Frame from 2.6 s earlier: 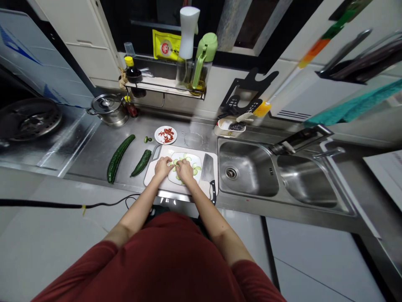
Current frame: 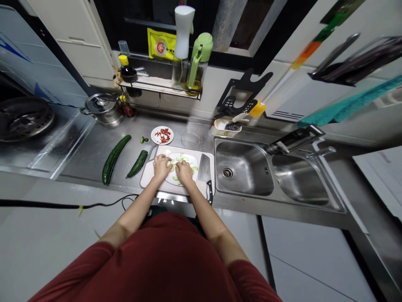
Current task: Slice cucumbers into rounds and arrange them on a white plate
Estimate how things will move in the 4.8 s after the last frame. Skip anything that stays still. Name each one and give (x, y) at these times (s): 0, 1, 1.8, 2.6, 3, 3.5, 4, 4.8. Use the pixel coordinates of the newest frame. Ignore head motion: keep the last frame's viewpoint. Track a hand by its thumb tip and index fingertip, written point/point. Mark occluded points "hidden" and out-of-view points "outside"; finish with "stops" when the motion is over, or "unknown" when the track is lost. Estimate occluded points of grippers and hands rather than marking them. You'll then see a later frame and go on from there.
small red chili piece: hidden hidden hidden (174, 138) (183, 155) (182, 159) stops
left hand: (171, 165)/(171, 161) (175, 170)/(175, 167) (170, 173)/(170, 170) (169, 169)/(169, 167) (173, 166)/(175, 162) (176, 164)/(181, 159) stops
right hand: (177, 166)/(176, 165) (178, 144)/(177, 143) (170, 135)/(169, 135) (175, 137)/(174, 139) (185, 154)/(184, 155) stops

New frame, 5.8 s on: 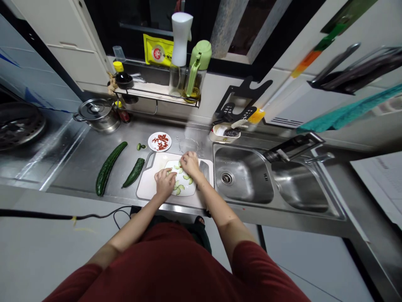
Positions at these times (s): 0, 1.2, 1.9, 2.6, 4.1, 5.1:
left hand: (174, 177)/(177, 175) (169, 177)/(171, 174) (168, 177)/(170, 174) (163, 159)/(163, 156) (161, 145)/(159, 141) (172, 151)/(171, 150)
right hand: (181, 160)/(181, 160) (167, 145)/(166, 144) (167, 144)/(166, 144) (168, 142)/(168, 142) (168, 143)/(166, 141) (172, 149)/(171, 146)

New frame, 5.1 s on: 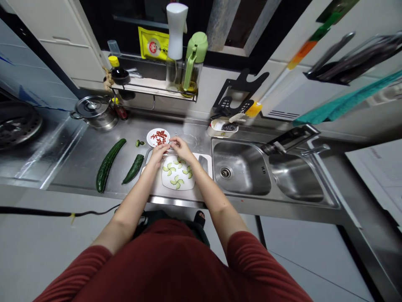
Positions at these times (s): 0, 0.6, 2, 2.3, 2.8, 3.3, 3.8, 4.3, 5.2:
small red chili piece: (170, 144) (179, 152) (189, 172) stops
left hand: (171, 146)/(170, 146) (178, 153)/(177, 152) (185, 175)/(189, 172) (186, 175)/(189, 172) (186, 175)/(189, 173) (186, 173)/(189, 171) (186, 174)/(189, 173) (187, 174)/(189, 173) (159, 150)/(158, 151)
right hand: (171, 144)/(170, 141) (181, 153)/(181, 153) (191, 171)/(190, 172) stops

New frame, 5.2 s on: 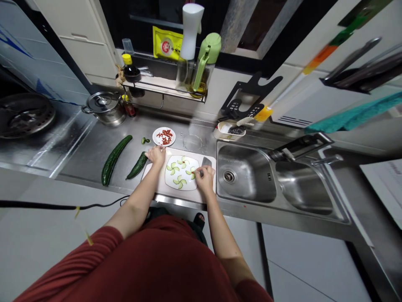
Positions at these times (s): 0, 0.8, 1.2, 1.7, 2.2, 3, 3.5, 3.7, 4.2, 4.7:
small red chili piece: hidden hidden (173, 152) (183, 165) (182, 174) (179, 181) stops
left hand: (164, 149)/(163, 149) (163, 147)/(164, 149) (172, 153)/(172, 155) (184, 167)/(182, 168) (182, 175)/(180, 176) (179, 177)/(177, 177) (179, 180)/(178, 180) (179, 180)/(178, 179) (180, 179)/(178, 178) (174, 158)/(174, 158)
right hand: (197, 171)/(197, 172) (199, 173)/(198, 173) (198, 171)/(197, 172) (190, 167)/(188, 166) (185, 176)/(184, 176) (182, 181)/(182, 182) (182, 182)/(182, 182) (183, 180)/(182, 181) (183, 179)/(183, 179) (188, 177)/(186, 178)

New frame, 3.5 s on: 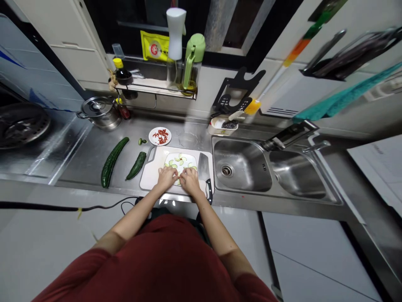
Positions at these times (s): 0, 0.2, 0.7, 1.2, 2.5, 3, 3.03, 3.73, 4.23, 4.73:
small red chili piece: hidden hidden hidden hidden hidden hidden hidden (164, 134) (170, 139) (177, 146)
left hand: (178, 176)/(177, 176) (178, 176)/(177, 176) (178, 175)/(177, 175) (172, 156)/(171, 155) (164, 138)/(164, 140) (162, 138)/(162, 139) (163, 138)/(162, 139) (163, 135)/(163, 136) (172, 137)/(171, 137) unknown
right hand: (181, 178)/(180, 178) (182, 176)/(181, 177) (182, 175)/(181, 175) (186, 173)/(184, 173) (191, 174)/(189, 175) (191, 174)/(190, 175) (191, 174)/(190, 175) (189, 171)/(187, 172) (184, 157)/(182, 158) (180, 146)/(178, 144)

